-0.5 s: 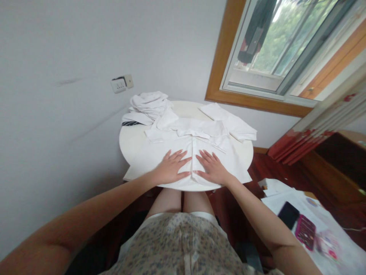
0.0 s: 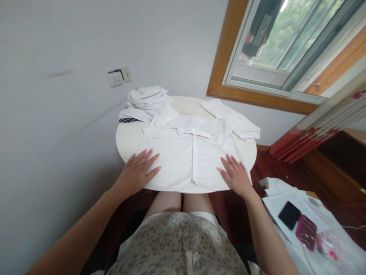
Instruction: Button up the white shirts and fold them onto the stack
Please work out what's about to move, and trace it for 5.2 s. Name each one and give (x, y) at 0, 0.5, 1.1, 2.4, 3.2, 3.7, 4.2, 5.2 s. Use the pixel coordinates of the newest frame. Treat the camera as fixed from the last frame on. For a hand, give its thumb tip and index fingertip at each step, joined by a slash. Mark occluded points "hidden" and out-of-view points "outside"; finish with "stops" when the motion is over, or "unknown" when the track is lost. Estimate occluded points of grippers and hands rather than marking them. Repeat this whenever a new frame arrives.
white button-up shirt: (193, 151) (193, 151) (193, 151) (194, 126) (191, 127) stops
left hand: (157, 169)/(159, 156) (134, 188)/(145, 169) (124, 171)/(138, 167) (175, 109)/(178, 105) (182, 123)/(181, 118) (178, 121)/(175, 115) (174, 120)/(175, 115) (173, 119)/(174, 116)
right hand: (221, 171)/(221, 159) (236, 190)/(233, 172) (252, 181)/(241, 173) (222, 116)/(225, 111) (196, 122)/(199, 120) (211, 123)/(215, 121) (213, 123)/(217, 121) unknown

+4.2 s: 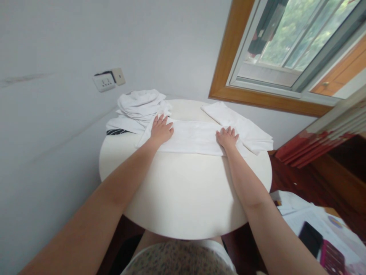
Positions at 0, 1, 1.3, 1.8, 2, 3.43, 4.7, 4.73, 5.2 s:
white button-up shirt: (193, 137) (193, 137) (193, 137) (193, 137) (193, 137) (193, 135) (242, 120) (240, 123) (238, 126)

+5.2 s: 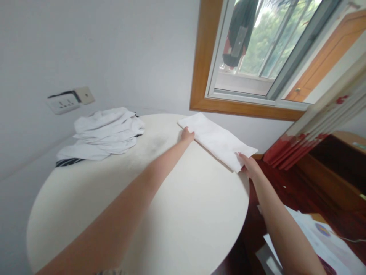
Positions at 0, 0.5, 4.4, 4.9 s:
white button-up shirt: (106, 128) (106, 128) (127, 103) (151, 164)
left hand: (193, 132)/(188, 127) (196, 122)/(197, 117) (110, 58)/(124, 73) (188, 199)/(192, 189)
right hand: (238, 153)/(237, 152) (241, 128)/(239, 128) (172, 154)/(171, 145) unknown

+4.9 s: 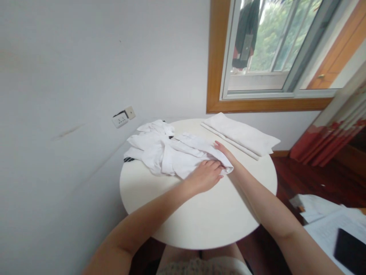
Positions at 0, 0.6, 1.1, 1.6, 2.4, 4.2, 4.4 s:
white button-up shirt: (187, 156) (190, 157) (190, 158) (194, 157) (194, 155) (213, 157) (207, 188)
left hand: (223, 176)/(224, 170) (160, 148)/(168, 143) (174, 143)/(174, 143) (182, 144)/(182, 147) (182, 152)/(180, 151) unknown

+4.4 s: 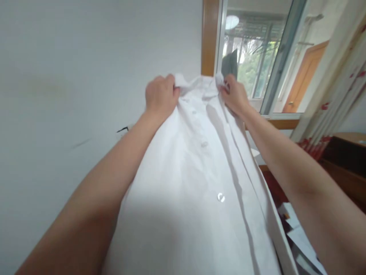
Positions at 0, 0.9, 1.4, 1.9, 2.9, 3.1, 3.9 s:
white button-up shirt: (197, 183) (192, 201) stops
left hand: (176, 89)/(171, 86) (181, 170)/(181, 164) (181, 185)/(180, 177) (185, 161)/(185, 159) (174, 161)/(170, 160) (172, 158)/(170, 160) (171, 158)/(170, 154)
right hand: (221, 86)/(220, 84) (199, 165)/(200, 160) (198, 175)/(200, 170) (200, 160)/(196, 157) (206, 159)/(210, 159) (207, 157)/(207, 156) (204, 155)/(205, 156)

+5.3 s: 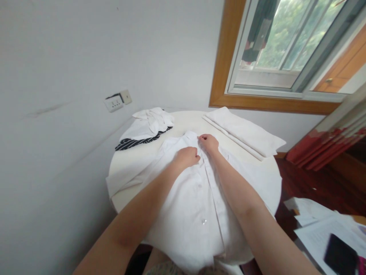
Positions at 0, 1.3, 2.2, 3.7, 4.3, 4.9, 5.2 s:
left hand: (197, 156)/(196, 158) (207, 210)/(204, 209) (161, 152)/(154, 150) (128, 152)/(125, 154) (171, 142)/(167, 141) (169, 139)/(166, 140) (173, 142)/(174, 139)
right hand: (199, 137)/(199, 139) (200, 140)/(199, 141) (199, 140)/(199, 141) (199, 144)/(200, 145) (196, 144)/(202, 148) (197, 143)/(198, 143) (207, 135)/(202, 133)

